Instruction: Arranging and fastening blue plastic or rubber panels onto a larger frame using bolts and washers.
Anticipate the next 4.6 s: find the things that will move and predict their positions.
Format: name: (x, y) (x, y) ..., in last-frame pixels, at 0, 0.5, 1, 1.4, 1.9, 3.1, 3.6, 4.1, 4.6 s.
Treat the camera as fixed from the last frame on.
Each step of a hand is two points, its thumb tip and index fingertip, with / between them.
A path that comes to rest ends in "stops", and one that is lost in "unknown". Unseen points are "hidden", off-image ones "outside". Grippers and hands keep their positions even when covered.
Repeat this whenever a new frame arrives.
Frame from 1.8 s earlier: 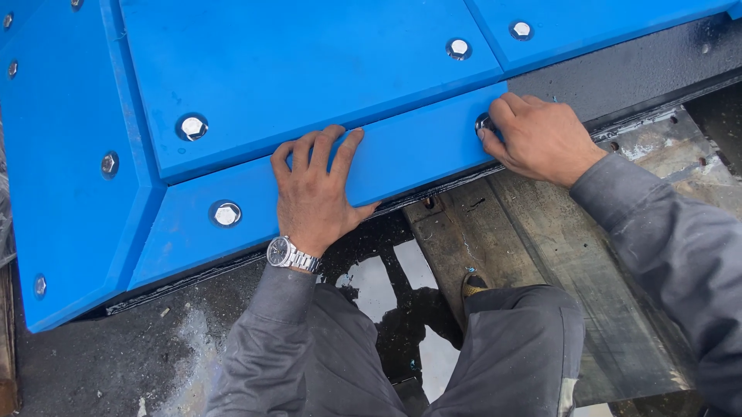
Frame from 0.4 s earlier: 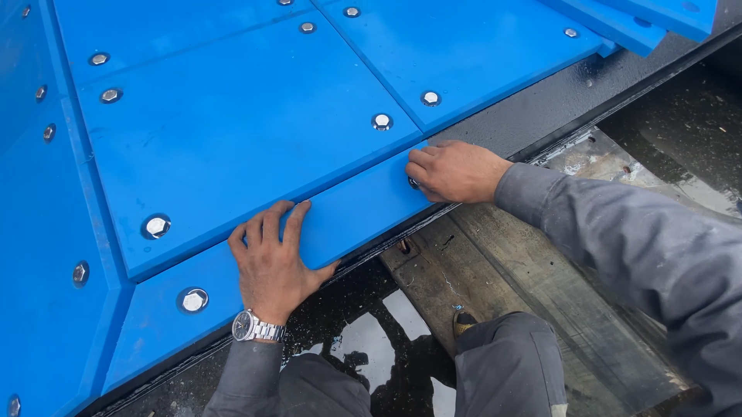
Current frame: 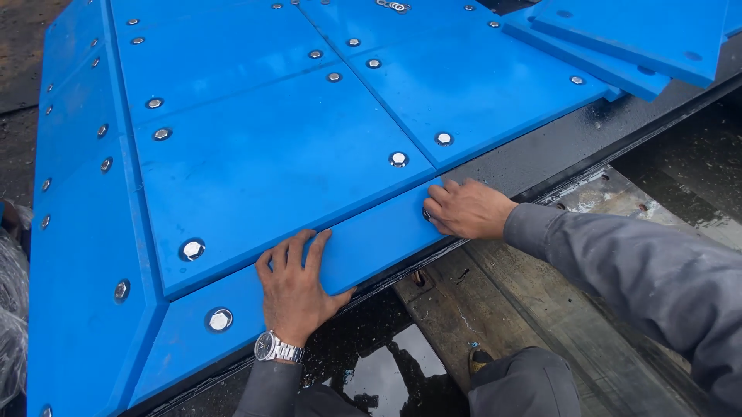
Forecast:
silver hex bolt: (428, 213) (424, 222) (425, 218) (428, 218) (421, 219) (421, 218) (414, 221) (417, 221) (407, 216)
left hand: (351, 293)/(325, 237) (347, 298)/(323, 236) (346, 297)/(322, 239) (349, 297)/(322, 241) (347, 301)/(318, 244) (343, 305)/(318, 240) (340, 303)/(315, 240) (340, 302)/(315, 238) (336, 301)/(308, 239)
right hand: (432, 225)/(440, 208) (428, 228)/(434, 211) (427, 228)/(436, 213) (440, 226)/(436, 210) (424, 229)/(434, 216) (417, 220)/(433, 215) (417, 228)/(431, 217) (417, 226)/(429, 213) (410, 226)/(422, 216)

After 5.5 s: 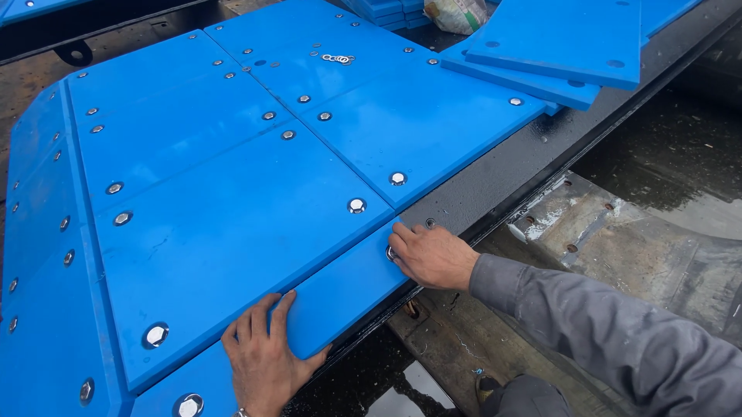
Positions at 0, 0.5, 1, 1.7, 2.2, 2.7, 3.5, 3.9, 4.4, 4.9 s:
silver hex bolt: (392, 253) (393, 261) (368, 270) (398, 269) stops
silver hex bolt: (189, 408) (189, 408) (189, 408) outside outside outside outside outside outside outside
left hand: (324, 354)/(290, 294) (321, 356)/(289, 298) (309, 368)/(272, 309) (193, 406)/(176, 404) outside outside outside/(191, 416) outside/(194, 414) outside/(182, 416) outside/(178, 416)
right hand: (398, 261)/(404, 245) (395, 267)/(406, 253) (367, 280)/(379, 264) (330, 339)/(320, 278) (310, 357)/(300, 285) (324, 367)/(310, 293) (334, 370)/(321, 293) (331, 371)/(318, 295) stops

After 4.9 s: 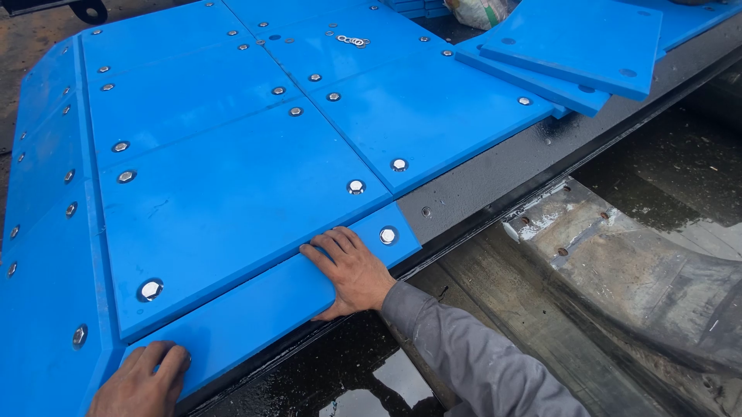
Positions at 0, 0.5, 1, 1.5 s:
left hand: (175, 380)/(175, 360) (181, 367)/(172, 353) (178, 374)/(174, 354) (226, 369)/(213, 313)

